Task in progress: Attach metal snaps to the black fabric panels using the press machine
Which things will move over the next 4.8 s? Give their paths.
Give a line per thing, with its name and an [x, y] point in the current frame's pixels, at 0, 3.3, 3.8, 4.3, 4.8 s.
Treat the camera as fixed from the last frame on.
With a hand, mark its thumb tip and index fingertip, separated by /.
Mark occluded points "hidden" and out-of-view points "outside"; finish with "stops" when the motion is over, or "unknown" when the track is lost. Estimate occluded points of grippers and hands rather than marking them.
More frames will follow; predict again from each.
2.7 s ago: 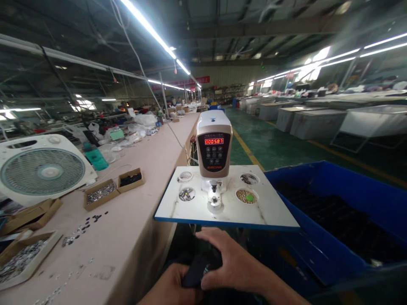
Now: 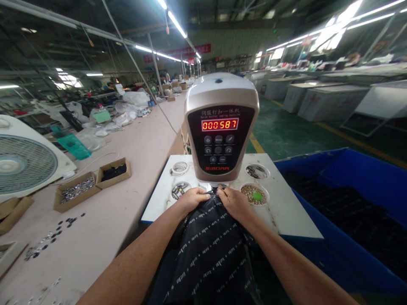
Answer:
right hand: [218, 190]/[219, 195] outside outside outside outside

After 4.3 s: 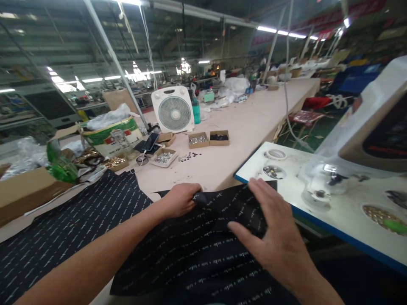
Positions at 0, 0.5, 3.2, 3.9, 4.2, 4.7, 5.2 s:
black printed fabric panel: [197, 250] [200, 254] hidden [212, 281] [218, 292] [219, 295] [220, 291]
small metal snap: hidden hidden [198, 175] [220, 263] [224, 276] [223, 279] [222, 272]
left hand: [196, 199]/[201, 199] [191, 226]/[191, 222] unknown
right hand: [235, 217]/[247, 183] [212, 222]/[214, 229] [198, 170]/[200, 173] [223, 265]/[222, 263] [228, 276]/[226, 266] [228, 281]/[227, 264] [231, 281]/[223, 272]

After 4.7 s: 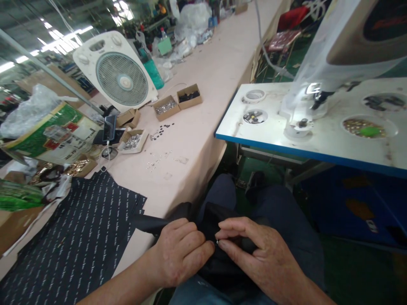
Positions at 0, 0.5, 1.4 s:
black printed fabric panel: [215, 258] [216, 254] [210, 241]
left hand: [207, 249]/[213, 247] [208, 245]/[215, 244] [227, 257]/[220, 245]
right hand: [223, 240]/[218, 228] [226, 240]/[215, 237] [228, 241]/[214, 218]

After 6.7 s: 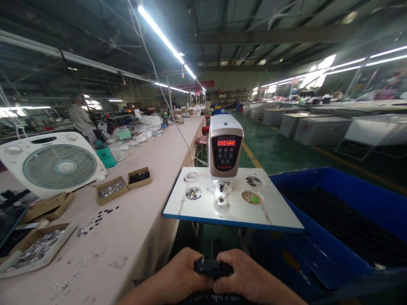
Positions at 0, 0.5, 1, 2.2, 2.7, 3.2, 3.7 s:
black printed fabric panel: [212, 284] [213, 245] [218, 234] [220, 235] stops
left hand: [218, 285]/[202, 284] [225, 216]/[223, 218] [221, 199]/[220, 201] [224, 197]/[220, 199] [219, 196]/[216, 198] [219, 197]/[217, 198] [220, 201]/[218, 202]
right hand: [216, 292]/[219, 280] [226, 210]/[228, 217] [224, 195]/[226, 199] [223, 194]/[223, 195] [224, 193]/[223, 196] [226, 194]/[223, 196] [229, 195]/[227, 196]

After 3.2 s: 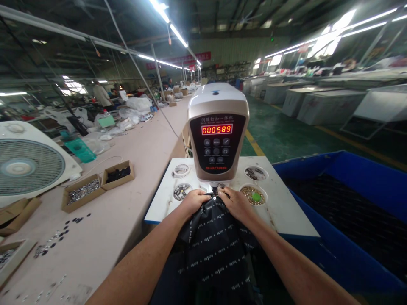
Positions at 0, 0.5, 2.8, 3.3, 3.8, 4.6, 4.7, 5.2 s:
left hand: [211, 198]/[209, 198] [212, 206]/[210, 205] outside unknown

